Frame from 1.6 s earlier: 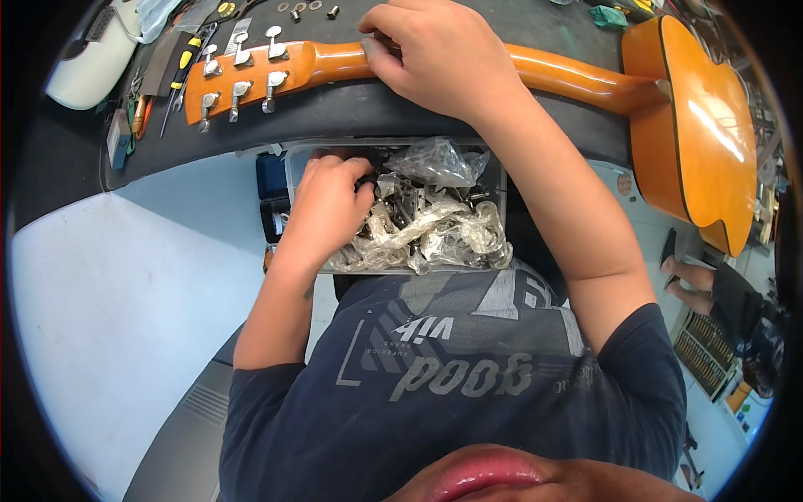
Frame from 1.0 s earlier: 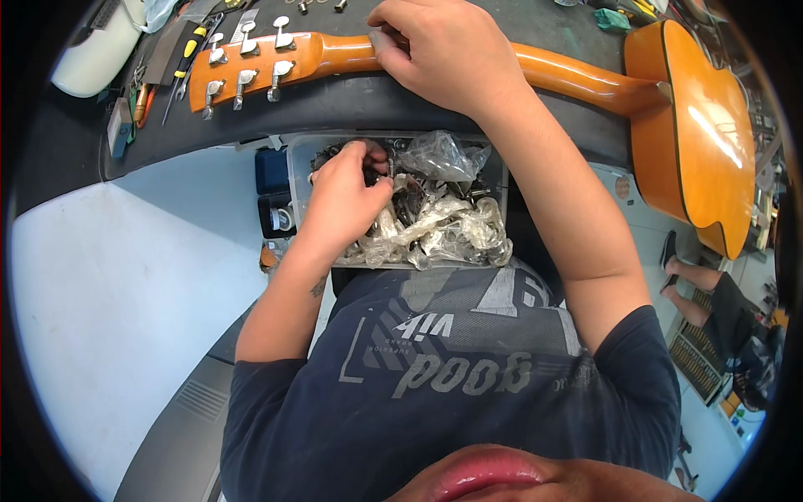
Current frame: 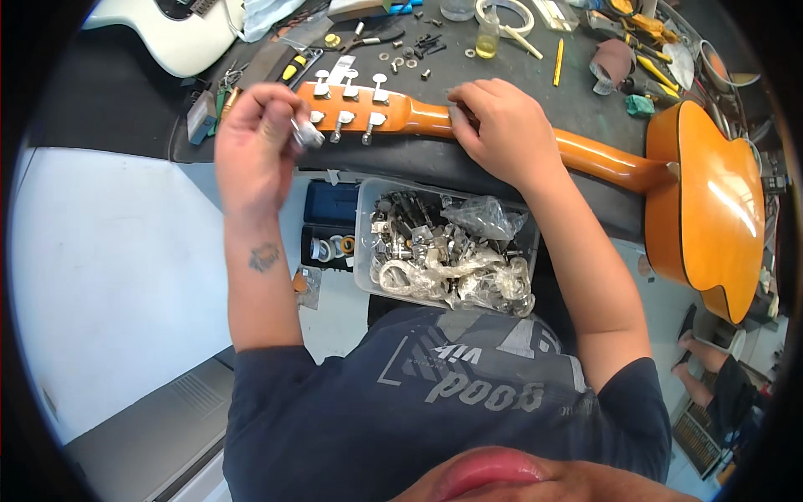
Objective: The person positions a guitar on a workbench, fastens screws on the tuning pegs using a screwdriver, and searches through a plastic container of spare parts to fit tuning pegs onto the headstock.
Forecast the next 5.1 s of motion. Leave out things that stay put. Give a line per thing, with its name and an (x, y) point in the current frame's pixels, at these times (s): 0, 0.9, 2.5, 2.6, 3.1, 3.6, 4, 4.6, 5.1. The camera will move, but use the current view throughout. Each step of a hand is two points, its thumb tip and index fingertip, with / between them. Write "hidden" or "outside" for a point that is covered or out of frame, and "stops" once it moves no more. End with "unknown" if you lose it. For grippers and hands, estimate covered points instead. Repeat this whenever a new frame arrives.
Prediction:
clear plastic bag of metal parts: (484, 217) (484, 217) (484, 217) (484, 217) (484, 217) (466, 230) (481, 237) (478, 234) (475, 231)
chrome tuning peg: (305, 131) (263, 100) hidden hidden hidden hidden hidden hidden hidden
chrome tuning peg: hidden hidden hidden hidden hidden hidden hidden (432, 212) (339, 112)
left hand: (276, 104)/(293, 100) (249, 105)/(253, 84) (269, 115)/(270, 107) (277, 109)/(279, 99) (261, 124)/(243, 98) (433, 206)/(431, 198) (452, 204)/(443, 202) (431, 224)/(431, 206) (329, 108)/(339, 77)
right hand: (460, 105)/(461, 99) (461, 104)/(463, 99) (462, 108)/(462, 96) (463, 102)/(464, 94) (495, 224)/(502, 193) (494, 269)/(491, 256) (508, 281)/(507, 268) unknown

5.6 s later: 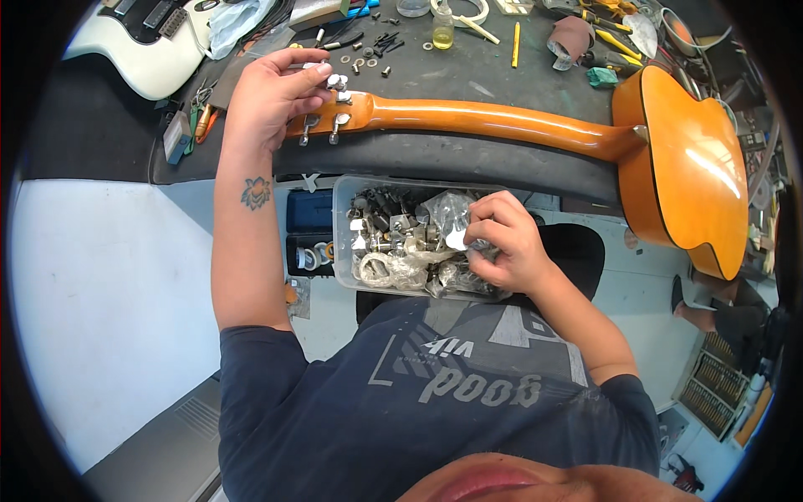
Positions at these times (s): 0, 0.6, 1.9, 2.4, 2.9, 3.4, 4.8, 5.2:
clear plastic bag of metal parts: (449, 217) (447, 214) (465, 274) (461, 275) (461, 272) (463, 265) (466, 261) (465, 259)
chrome tuning peg: (316, 69) (301, 61) (241, 125) stops
chrome tuning peg: hidden hidden hidden hidden (427, 207) (329, 178) (231, 150) (234, 145)
left hand: (330, 62)/(328, 54) (307, 58)/(309, 46) (400, 205)/(405, 196) (420, 210)/(426, 207) (422, 215)/(425, 203) (308, 169)/(307, 151) (225, 154)/(222, 137) (228, 150)/(224, 134)
right hand: (477, 248)/(472, 234) (476, 247)/(473, 230) (496, 298)/(501, 296) (495, 298)/(501, 295) (494, 292)/(500, 288) (498, 287)/(501, 279) (503, 271)/(503, 261) (503, 268)/(502, 259)

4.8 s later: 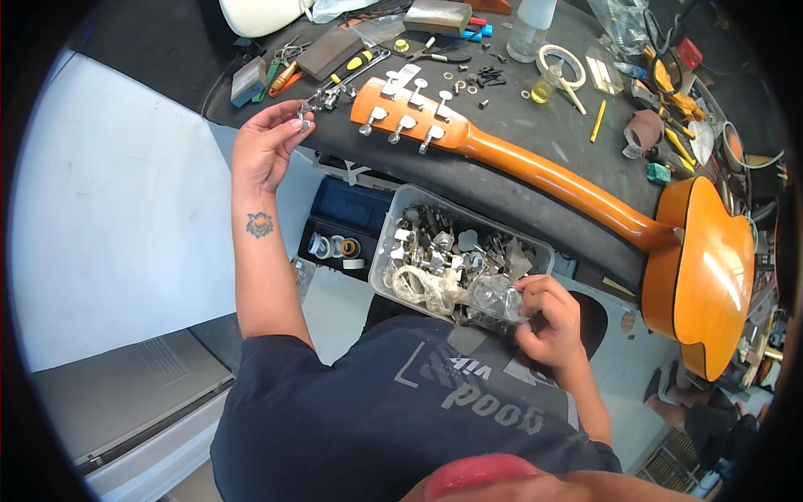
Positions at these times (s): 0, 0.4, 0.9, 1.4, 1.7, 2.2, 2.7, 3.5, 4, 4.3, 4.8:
clear plastic container of spare parts: (460, 261) (460, 261) (460, 261) (460, 261) (460, 261) (460, 261) (460, 261) (460, 261) (460, 261) (442, 265) (370, 243)
clear plastic bag of metal parts: (494, 299) (494, 296) (495, 295) (487, 304) (495, 301) (496, 301) (496, 302) (497, 300) (497, 300) (464, 296) hidden
chrome tuning peg: (327, 98) (327, 98) (327, 98) (327, 98) (327, 98) (326, 90) (324, 97) (434, 219) (423, 206) hidden hidden
chrome tuning peg: (305, 114) (306, 111) (300, 117) (445, 225) hidden hidden hidden hidden hidden hidden hidden
left hand: (298, 115)/(300, 98) (299, 113)/(299, 95) (295, 128)/(297, 97) (439, 223)/(456, 210) (422, 230)/(436, 209) (339, 87)/(327, 75) (336, 100)/(327, 78) (426, 233)/(443, 218) (388, 246)/(399, 230) (344, 268)/(368, 238) (334, 287)/(344, 270)
right hand: (525, 317)/(530, 308) (525, 314)/(529, 306) (522, 318)/(520, 295) (515, 336)/(518, 326) (518, 332)/(522, 317) (526, 294)/(532, 282) (525, 292)/(532, 281) (553, 282)/(556, 278) (524, 288)/(527, 283) (491, 286)/(505, 278) (507, 280)/(515, 262)

